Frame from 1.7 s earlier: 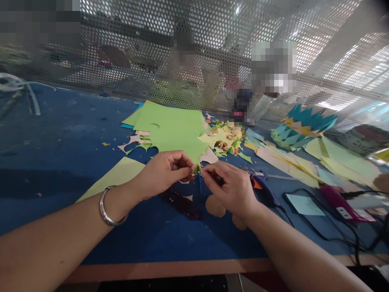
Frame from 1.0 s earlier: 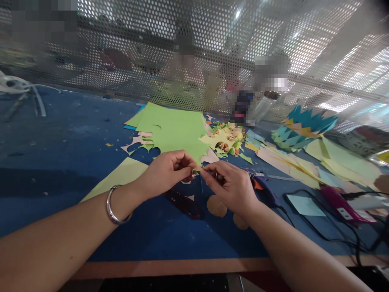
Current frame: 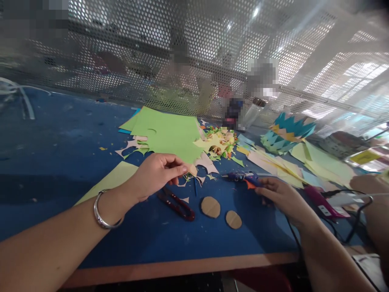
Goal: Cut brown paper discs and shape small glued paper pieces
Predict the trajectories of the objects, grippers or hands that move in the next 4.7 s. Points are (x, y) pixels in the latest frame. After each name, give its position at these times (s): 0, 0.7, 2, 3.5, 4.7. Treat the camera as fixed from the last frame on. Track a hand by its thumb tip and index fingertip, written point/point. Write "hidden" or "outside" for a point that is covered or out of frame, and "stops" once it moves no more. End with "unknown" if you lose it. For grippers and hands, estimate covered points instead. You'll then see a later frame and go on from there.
small tan paper disc piece: (193, 170) (192, 171) (190, 177) (190, 183) (194, 169)
blue hot glue gun: (251, 179) (267, 164) (233, 182) (237, 181) (251, 181)
left hand: (189, 168)/(189, 173) (189, 168)/(182, 172) (191, 175)/(182, 179) (192, 181)/(186, 183) (193, 170)/(187, 173)
right hand: (253, 189)/(255, 187) (266, 172)/(263, 176) (222, 192)/(237, 209) (226, 191)/(243, 211) (198, 177)/(202, 182)

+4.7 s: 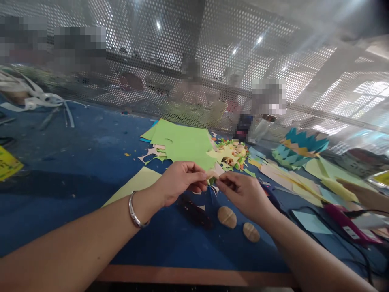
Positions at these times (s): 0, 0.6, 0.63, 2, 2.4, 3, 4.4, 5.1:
dark red thread snips: (196, 213) (196, 213) (196, 213) (196, 213) (196, 213) (196, 213) (224, 181) (223, 184)
long pale yellow paper sheet: (135, 185) (135, 185) (135, 185) (135, 185) (128, 208) (146, 187) (177, 202) (179, 204)
left hand: (212, 175)/(207, 178) (215, 182)/(209, 181) (216, 182)/(209, 182) (153, 176)/(151, 164) (146, 174)/(145, 172) (176, 157)/(173, 154) (206, 176)/(203, 176) (208, 179)/(205, 180)
right hand: (216, 182)/(219, 188) (215, 182)/(216, 190) (215, 182)/(216, 190) (219, 186)/(221, 191) (207, 205)/(208, 205) (195, 220)/(199, 211) (221, 182)/(216, 182) (217, 187)/(216, 184)

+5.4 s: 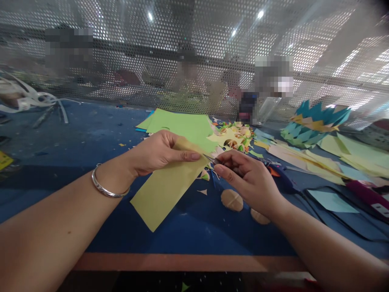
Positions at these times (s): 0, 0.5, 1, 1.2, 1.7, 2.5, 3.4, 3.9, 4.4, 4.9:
long pale yellow paper sheet: (168, 186) (169, 186) (169, 195) (169, 197) (169, 200) (170, 206) (171, 208) (172, 210) (170, 215) (171, 216)
left hand: (203, 157)/(200, 160) (203, 158)/(200, 160) (205, 161)/(203, 164) (206, 163)/(203, 167) (206, 165)/(203, 170) (209, 167)/(201, 171) (211, 170)/(205, 174) (212, 171)/(206, 175) stops

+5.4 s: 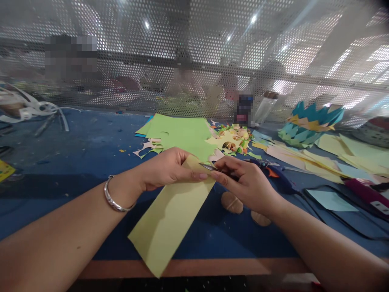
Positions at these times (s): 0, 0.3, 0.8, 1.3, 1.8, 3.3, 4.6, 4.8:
dark red thread snips: (219, 170) (220, 169) (221, 169) (219, 171) (218, 172) (219, 173) (225, 159) (231, 148)
long pale yellow paper sheet: (170, 215) (175, 213) (180, 214) (179, 218) (183, 223) (146, 210) stops
thin pale yellow paper strip: hidden hidden hidden hidden hidden hidden (192, 160) (201, 140)
left hand: (213, 177)/(206, 181) (207, 172)/(200, 177) (209, 174)/(206, 174) (211, 179)/(206, 181) (215, 180)/(210, 185) (165, 154)/(166, 147) (188, 166)/(184, 165) (197, 150)/(194, 145)
right hand: (211, 173)/(215, 177) (211, 172)/(216, 176) (212, 172)/(218, 176) (211, 174)/(214, 176) (211, 176)/(214, 177) (209, 177)/(212, 178) (218, 161)/(221, 162) (221, 152)/(225, 155)

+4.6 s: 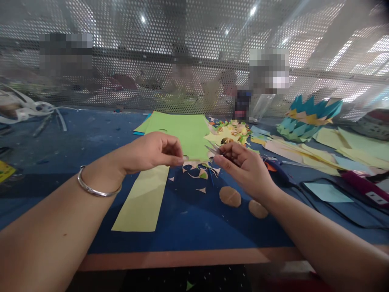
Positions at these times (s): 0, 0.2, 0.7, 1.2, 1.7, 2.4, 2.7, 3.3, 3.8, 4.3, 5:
dark red thread snips: (222, 154) (228, 143) (216, 134) (214, 144) (211, 153) (213, 150) stops
thin pale yellow paper strip: (190, 157) (198, 136) (200, 146) (204, 153) (203, 159) (189, 134) (191, 135) (192, 137) stops
left hand: (186, 162)/(181, 161) (194, 146)/(192, 141) (195, 151)/(194, 143) (206, 160)/(206, 155) (207, 159)/(204, 160) (194, 134)/(187, 138) (196, 135)/(190, 140) (199, 137)/(192, 142) (199, 138)/(192, 142) (199, 139)/(193, 141) (204, 141)/(197, 146)
right hand: (215, 157)/(219, 157) (218, 147)/(222, 151) (203, 139)/(205, 142) (203, 151)/(209, 156) (202, 159)/(208, 164) (206, 150)/(211, 159) (204, 151)/(216, 163) stops

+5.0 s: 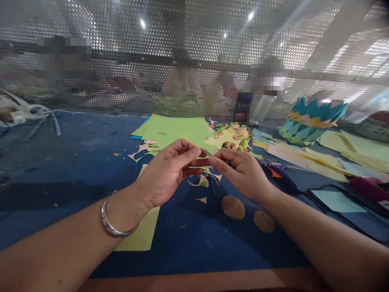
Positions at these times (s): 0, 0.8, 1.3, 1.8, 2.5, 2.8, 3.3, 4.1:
thin pale yellow paper strip: (193, 147) (195, 149) (189, 144) (190, 147) (189, 148) (191, 149) (196, 151) (203, 162)
left hand: (205, 149)/(197, 154) (206, 150)/(203, 158) (198, 142)/(195, 146) (200, 144)/(196, 150) (202, 150)/(196, 152) (203, 150)/(198, 154) (202, 149)/(200, 154) (205, 161)/(203, 163)

